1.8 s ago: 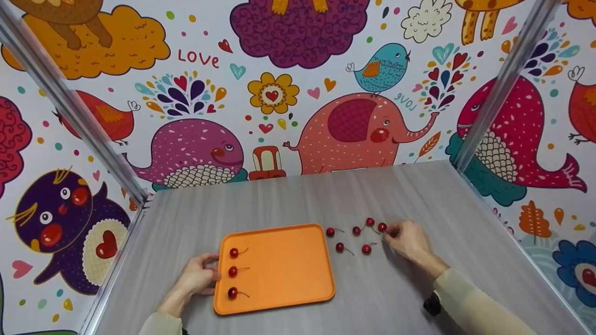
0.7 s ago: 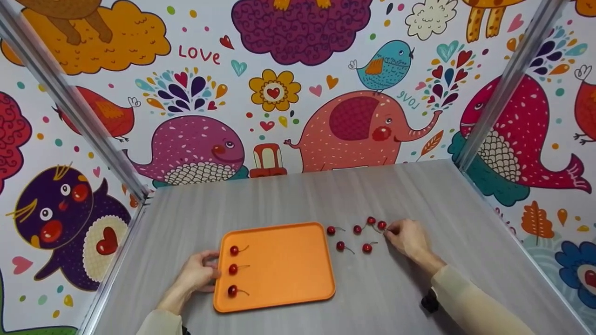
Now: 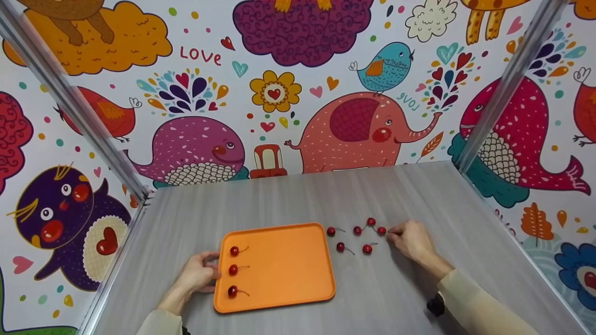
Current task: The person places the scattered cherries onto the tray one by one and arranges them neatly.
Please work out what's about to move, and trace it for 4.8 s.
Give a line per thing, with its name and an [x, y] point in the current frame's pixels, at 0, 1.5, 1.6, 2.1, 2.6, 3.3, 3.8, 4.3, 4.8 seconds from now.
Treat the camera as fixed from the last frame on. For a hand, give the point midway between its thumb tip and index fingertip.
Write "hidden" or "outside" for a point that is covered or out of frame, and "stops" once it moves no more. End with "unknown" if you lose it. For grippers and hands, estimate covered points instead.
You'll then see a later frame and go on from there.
red cherry with stem: [381, 231] [335, 227] [331, 227] [310, 230] [292, 234] [271, 242] [262, 244] stops
right hand: [388, 239] [341, 231] [337, 232] [317, 234] [298, 237] [278, 245] [270, 249] stops

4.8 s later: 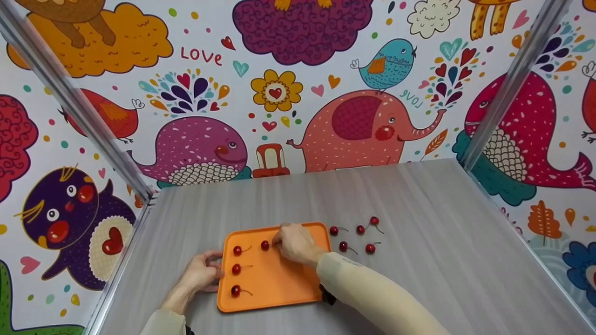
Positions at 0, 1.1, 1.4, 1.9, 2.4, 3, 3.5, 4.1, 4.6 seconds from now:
right hand: [275, 246] [280, 246] [291, 245] [309, 240] [332, 235] [363, 231] [379, 235] stops

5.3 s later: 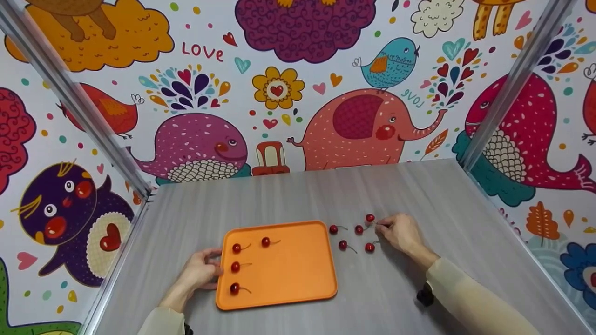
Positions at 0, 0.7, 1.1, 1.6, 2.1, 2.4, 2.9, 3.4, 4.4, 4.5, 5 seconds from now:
red cherry with stem: [370, 218] [352, 219] [333, 225] [313, 231] [300, 238] [292, 241] [278, 249] [265, 256] stops
right hand: [377, 231] [359, 231] [341, 235] [321, 241] [308, 245] [301, 248] [287, 255] [275, 262] stops

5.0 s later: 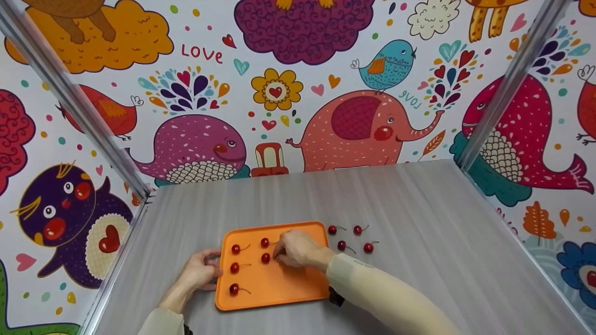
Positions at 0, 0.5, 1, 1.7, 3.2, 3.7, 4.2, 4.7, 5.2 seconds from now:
red cherry with stem: [368, 248] [368, 248] [368, 248] [368, 248] [368, 248] [366, 242] [361, 239] [352, 242] [339, 247]
right hand: [275, 261] [283, 254] [302, 242] [337, 232] [374, 246] [374, 246] [371, 245] [362, 248] [347, 253]

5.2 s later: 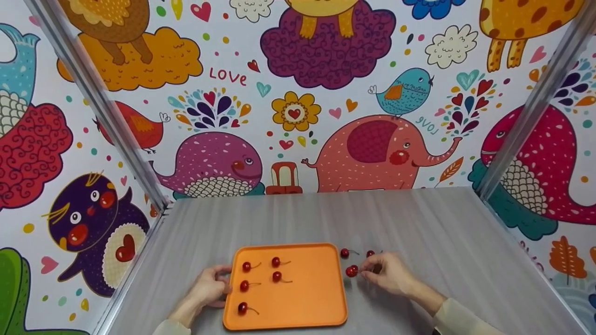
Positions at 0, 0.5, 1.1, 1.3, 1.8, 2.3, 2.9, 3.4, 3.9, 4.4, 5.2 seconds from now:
red cherry with stem: [351, 271] [332, 280] [315, 287] [306, 293] [290, 296] [278, 299] [274, 305] stops
right hand: [359, 278] [342, 286] [325, 293] [316, 298] [299, 299] [287, 301] [285, 308] [283, 307] [286, 305] [301, 291] [333, 260]

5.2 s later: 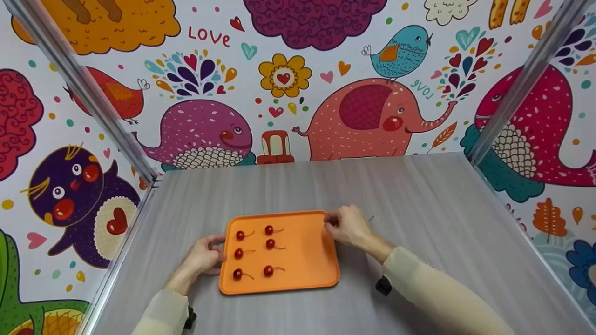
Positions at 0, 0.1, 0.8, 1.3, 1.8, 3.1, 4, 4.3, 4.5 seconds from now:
red cherry with stem: [336, 220] [336, 220] [336, 220] [336, 220] [336, 220] [329, 214] [310, 221] [305, 224] [303, 226]
right hand: [325, 227] [328, 225] [344, 219] [344, 221] [343, 222] [336, 218] [317, 223] [312, 226] [309, 228]

